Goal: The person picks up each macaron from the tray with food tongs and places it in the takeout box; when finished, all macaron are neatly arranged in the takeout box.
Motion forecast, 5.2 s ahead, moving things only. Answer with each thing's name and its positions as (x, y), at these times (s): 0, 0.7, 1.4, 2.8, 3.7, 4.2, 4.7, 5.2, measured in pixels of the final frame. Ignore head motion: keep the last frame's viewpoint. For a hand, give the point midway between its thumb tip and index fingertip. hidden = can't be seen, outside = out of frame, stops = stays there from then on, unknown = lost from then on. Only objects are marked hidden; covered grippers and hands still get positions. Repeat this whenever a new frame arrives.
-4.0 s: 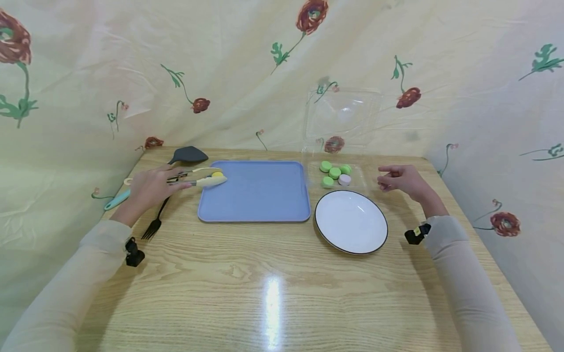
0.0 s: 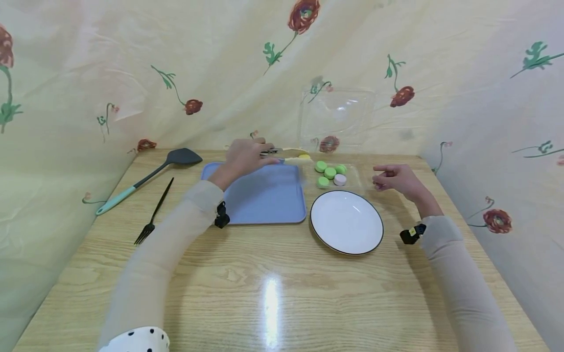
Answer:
cream-tipped metal food tongs: (273, 154) (285, 157) (289, 159) (291, 158) (289, 156) (282, 150) (265, 150) (245, 153)
yellow macaron: (304, 157) (314, 161) (317, 165) (310, 170) stops
left hand: (286, 155) (297, 158) (300, 160) (303, 159) (302, 158) (292, 151) (277, 151) (259, 153)

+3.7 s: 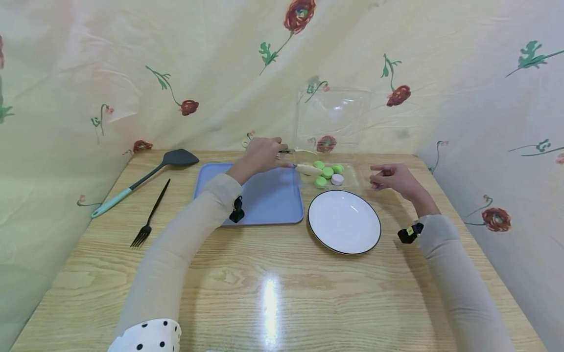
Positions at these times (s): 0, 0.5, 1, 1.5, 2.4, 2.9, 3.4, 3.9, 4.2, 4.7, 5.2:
cream-tipped metal food tongs: (286, 156) (279, 150) (262, 150) (242, 154) (232, 188) (235, 210) (244, 230) (248, 237) stops
left hand: (299, 158) (289, 151) (273, 151) (255, 153) (243, 188) (250, 213) (259, 234) (263, 241) stops

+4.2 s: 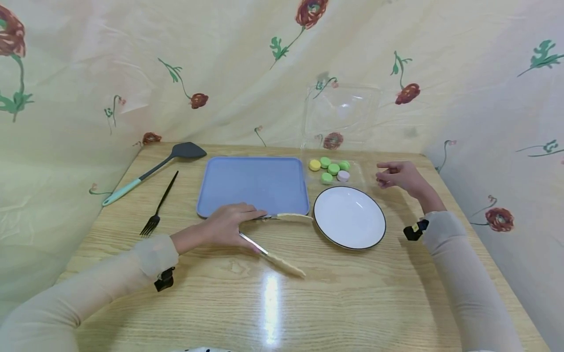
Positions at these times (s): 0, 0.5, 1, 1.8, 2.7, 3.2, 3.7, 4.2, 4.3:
left hand: (271, 235) (273, 235) (273, 234) (283, 214) (295, 120) (301, 115) (307, 115) (313, 115) (313, 114)

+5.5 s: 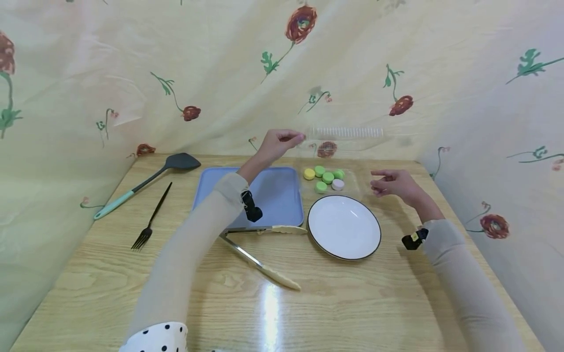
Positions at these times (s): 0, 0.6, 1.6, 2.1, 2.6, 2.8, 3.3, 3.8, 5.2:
clear plastic hinged takeout box: (337, 162) (337, 170) stops
left hand: (313, 137) (311, 166) (307, 179) (307, 181) stops

